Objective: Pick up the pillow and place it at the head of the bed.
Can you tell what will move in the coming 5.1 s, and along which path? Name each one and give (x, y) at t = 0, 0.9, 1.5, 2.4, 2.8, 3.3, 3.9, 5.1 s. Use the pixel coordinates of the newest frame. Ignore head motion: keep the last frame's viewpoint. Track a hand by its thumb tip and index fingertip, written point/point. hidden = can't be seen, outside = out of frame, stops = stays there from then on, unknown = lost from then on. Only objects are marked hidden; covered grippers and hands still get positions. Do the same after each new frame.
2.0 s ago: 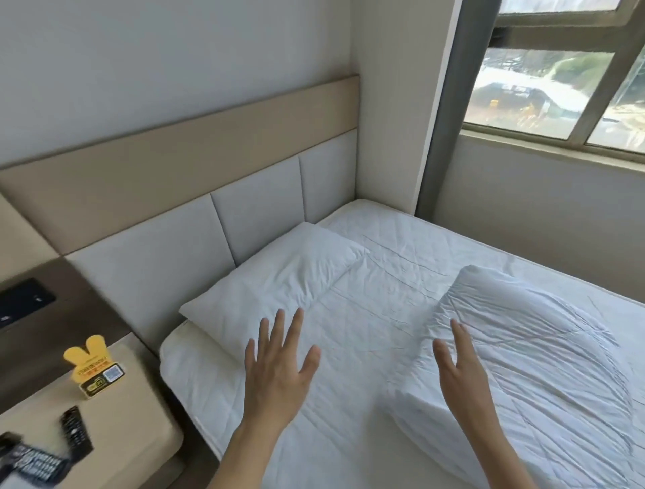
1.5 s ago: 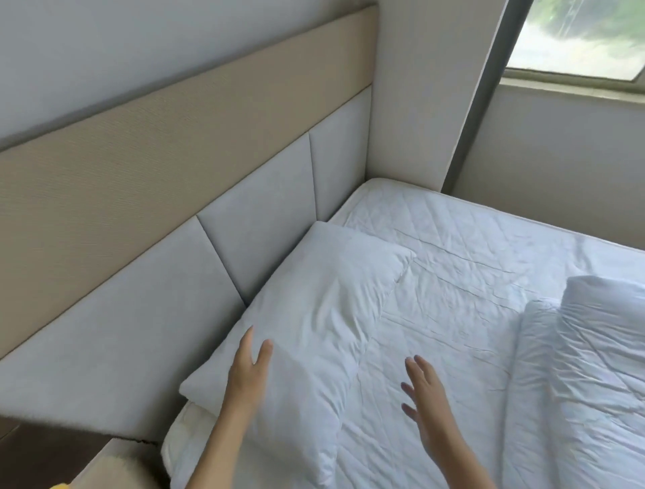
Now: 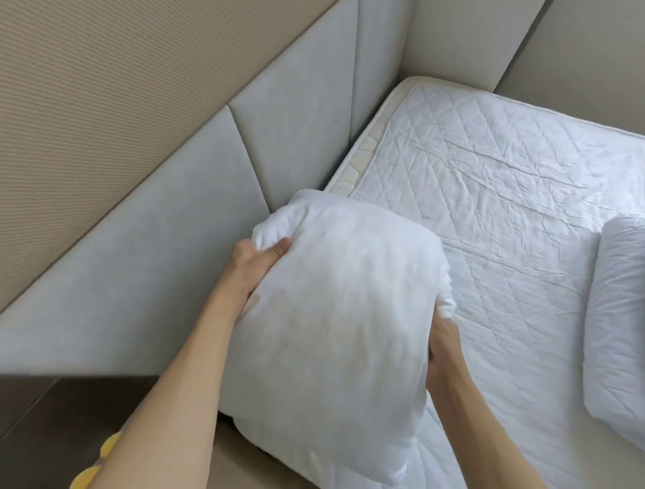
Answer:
white pillow: (338, 328) outside outside hidden hidden hidden hidden hidden
folded white quilt: (620, 323) (620, 323) (620, 323) (620, 323) (620, 323) (629, 345) (612, 352) (437, 250)
left hand: (292, 238)/(277, 248) outside outside unknown
right hand: (414, 290)/(406, 308) outside outside unknown

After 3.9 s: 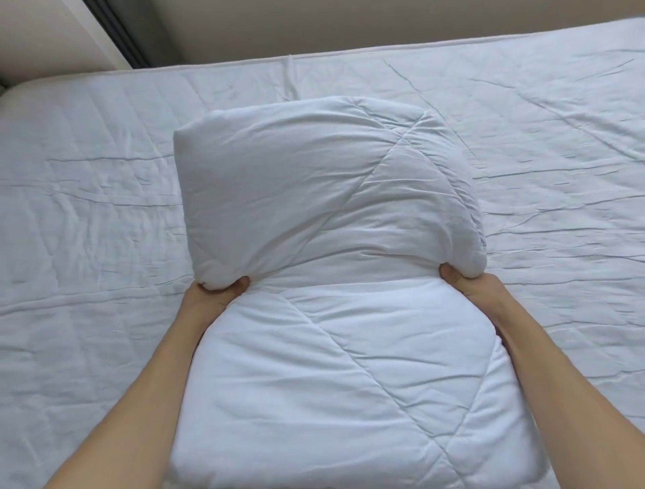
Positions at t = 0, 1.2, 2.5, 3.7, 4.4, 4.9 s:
folded white quilt: (343, 297) outside outside stops
left hand: (248, 274)/(219, 275) outside outside unknown
right hand: (439, 260)/(444, 275) outside outside outside unknown

